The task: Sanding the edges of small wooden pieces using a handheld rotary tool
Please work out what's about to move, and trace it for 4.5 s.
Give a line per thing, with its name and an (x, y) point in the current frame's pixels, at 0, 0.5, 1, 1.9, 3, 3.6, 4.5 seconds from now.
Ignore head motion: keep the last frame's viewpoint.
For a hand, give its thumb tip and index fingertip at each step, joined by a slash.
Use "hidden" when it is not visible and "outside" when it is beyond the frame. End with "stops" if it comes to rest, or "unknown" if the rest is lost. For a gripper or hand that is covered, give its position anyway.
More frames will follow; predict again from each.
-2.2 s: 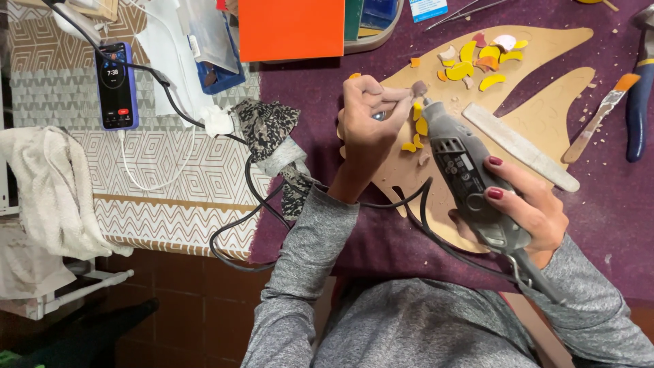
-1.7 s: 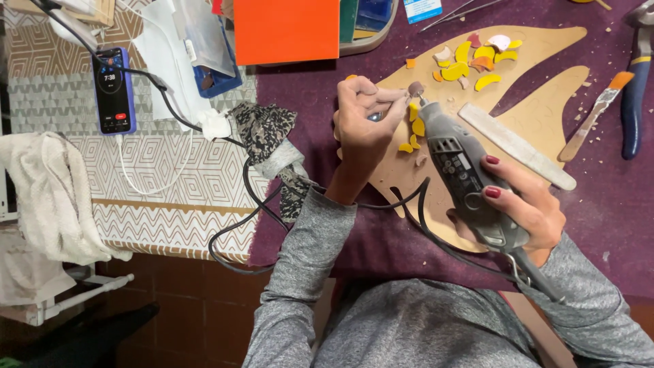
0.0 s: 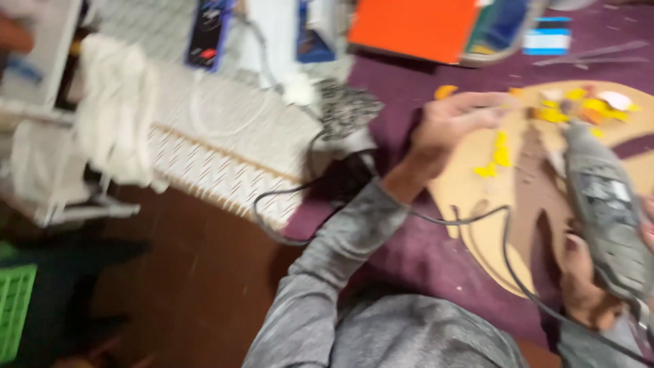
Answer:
gray corded rotary tool: hidden (508, 184) (514, 180) (491, 195) (492, 192) (483, 194) (502, 190)
small yellow wooden piece: hidden (405, 105) (428, 110) (422, 111) (419, 110) (415, 111) (427, 108)
left hand: (503, 118)/(509, 101) (410, 111)/(408, 83) (423, 119)/(423, 108) (422, 111)/(393, 97) (417, 113)/(392, 93) (421, 110)/(397, 93) (424, 113)/(424, 115)

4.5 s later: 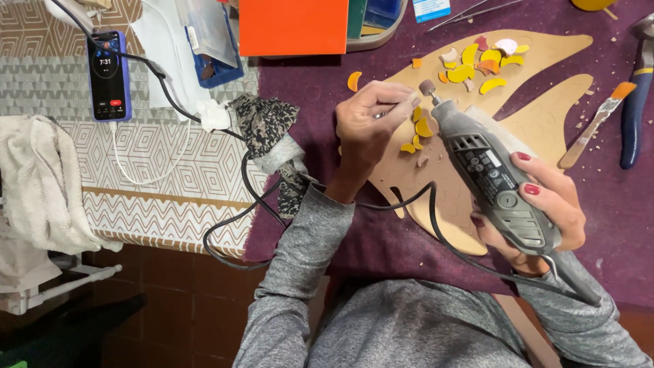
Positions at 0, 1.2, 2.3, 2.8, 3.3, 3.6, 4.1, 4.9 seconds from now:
gray corded rotary tool: (493, 178) (551, 155) (514, 167) (473, 182) stops
small yellow wooden piece: (417, 95) (353, 130) hidden hidden hidden hidden hidden hidden
small yellow wooden piece: (417, 142) hidden (421, 83) (420, 89) stops
left hand: (414, 100)/(414, 101) (425, 140)/(410, 132) (421, 90)/(409, 70) (416, 94)/(392, 76) (416, 96)/(393, 82) stops
right hand: (486, 221)/(529, 239) (532, 192)/(549, 171) (497, 207)/(553, 206) (454, 219)/(490, 202) stops

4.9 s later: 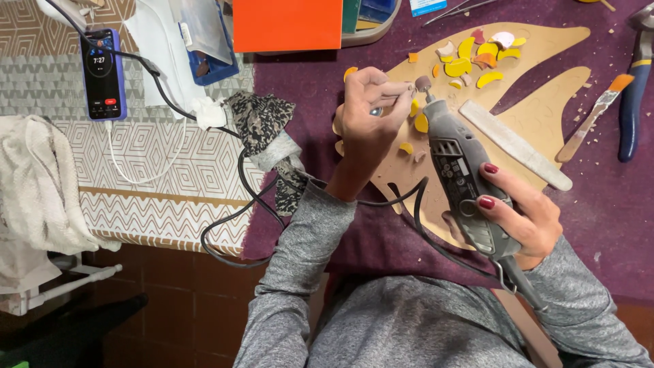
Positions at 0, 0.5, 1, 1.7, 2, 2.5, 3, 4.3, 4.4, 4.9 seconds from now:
gray corded rotary tool: (466, 179) (466, 180) (463, 179) (461, 183) (462, 182) (462, 181) (462, 180) (461, 176) (463, 177) (512, 162)
left hand: (410, 93)/(387, 83) (409, 93)/(389, 86) (407, 91)/(389, 88) (410, 90)/(391, 89) (406, 92)/(385, 87) (406, 90)/(386, 89) (407, 92)/(388, 90) (410, 95)/(388, 88) (410, 94)/(385, 86) (406, 86)/(403, 76)
right hand: (447, 222)/(483, 201) (448, 223)/(481, 201) (448, 224)/(479, 200) (472, 224)/(480, 205) (450, 226)/(478, 203) (449, 225)/(479, 203) (448, 225)/(477, 202) (447, 221)/(477, 200) (455, 223)/(477, 200) (496, 201)/(550, 226)

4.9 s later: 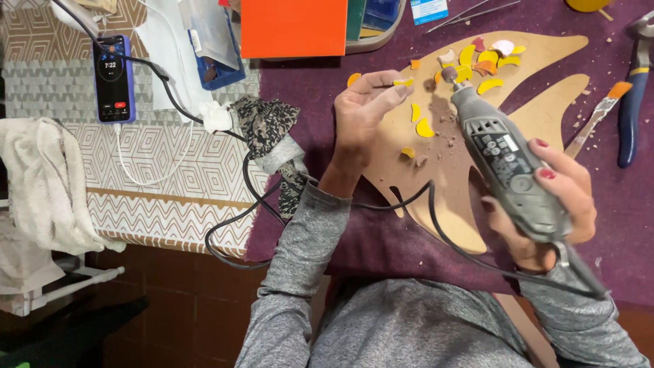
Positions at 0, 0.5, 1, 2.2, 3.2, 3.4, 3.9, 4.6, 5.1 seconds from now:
gray corded rotary tool: (507, 164) (512, 165) (499, 168) (496, 170) (490, 173) (484, 172) (493, 168) (495, 169) (488, 173)
small yellow wooden piece: (404, 83) (408, 89) (415, 91) stops
left hand: (405, 91)/(402, 81) (407, 96)/(399, 66) (411, 99)/(392, 67) (409, 98)/(398, 77) (411, 96)/(390, 83) (414, 95)/(388, 84) (410, 96)/(385, 83) (413, 97)/(385, 84) (417, 95)/(384, 85)
right hand: (492, 202)/(544, 226) (500, 206)/(559, 178) (486, 212)/(542, 179) (498, 222)/(537, 187) (481, 208)/(539, 265) (480, 215)/(521, 184) (521, 233)/(531, 185) (535, 242)/(532, 185) (512, 235)/(530, 193)

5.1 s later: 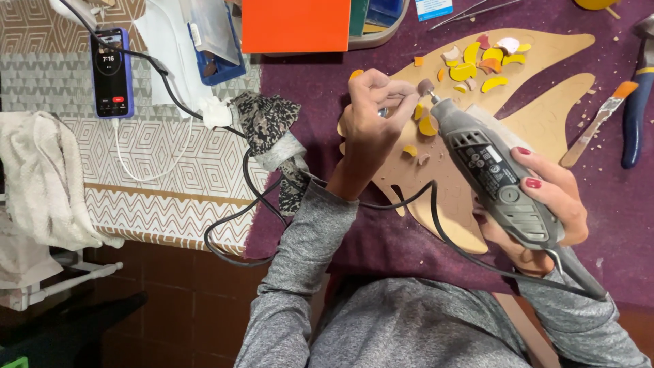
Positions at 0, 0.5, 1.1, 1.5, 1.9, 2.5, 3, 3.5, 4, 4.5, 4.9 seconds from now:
gray corded rotary tool: (493, 175) (497, 171) (495, 173) (499, 171) (503, 170) (499, 170) (493, 175) (496, 175) (517, 164) (504, 173) (492, 178)
small yellow wooden piece: (417, 92) (417, 91) (416, 93) (422, 91) (422, 90) (421, 90) (416, 95) (419, 91) (402, 75) (414, 86) (419, 91)
left hand: (421, 94)/(387, 83) (417, 97)/(385, 87) (412, 96)/(389, 88) (415, 95)/(391, 89) (412, 96)/(387, 90) (414, 96)/(388, 92) (420, 93)/(392, 92) (414, 95)/(393, 91) (403, 83)/(400, 77) (412, 97)/(384, 58) (406, 96)/(388, 66)
right hand: (516, 238)/(535, 196) (493, 220)/(539, 200) (531, 243)/(531, 187) (497, 214)/(542, 226) (485, 208)/(540, 181) (513, 228)/(535, 183) (498, 220)/(530, 199) (518, 233)/(533, 191) (503, 202)/(560, 171) (501, 222)/(547, 269) (490, 227)/(532, 228)

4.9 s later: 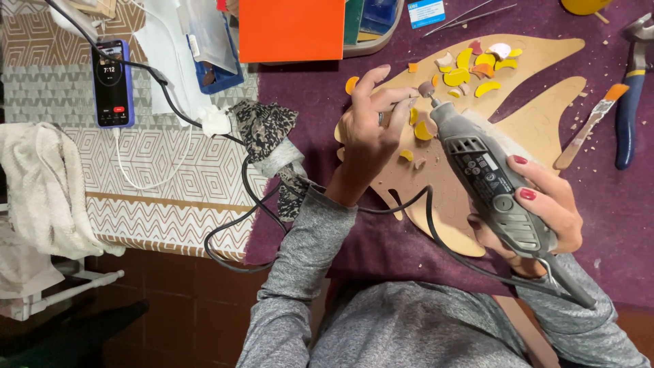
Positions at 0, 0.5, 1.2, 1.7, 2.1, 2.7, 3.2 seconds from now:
right hand: (488, 228)/(528, 229) (473, 224)/(519, 194) (469, 225)/(515, 195) (468, 224)/(514, 196) (467, 222)/(515, 196) (474, 227)/(520, 205) (469, 224)/(514, 196)

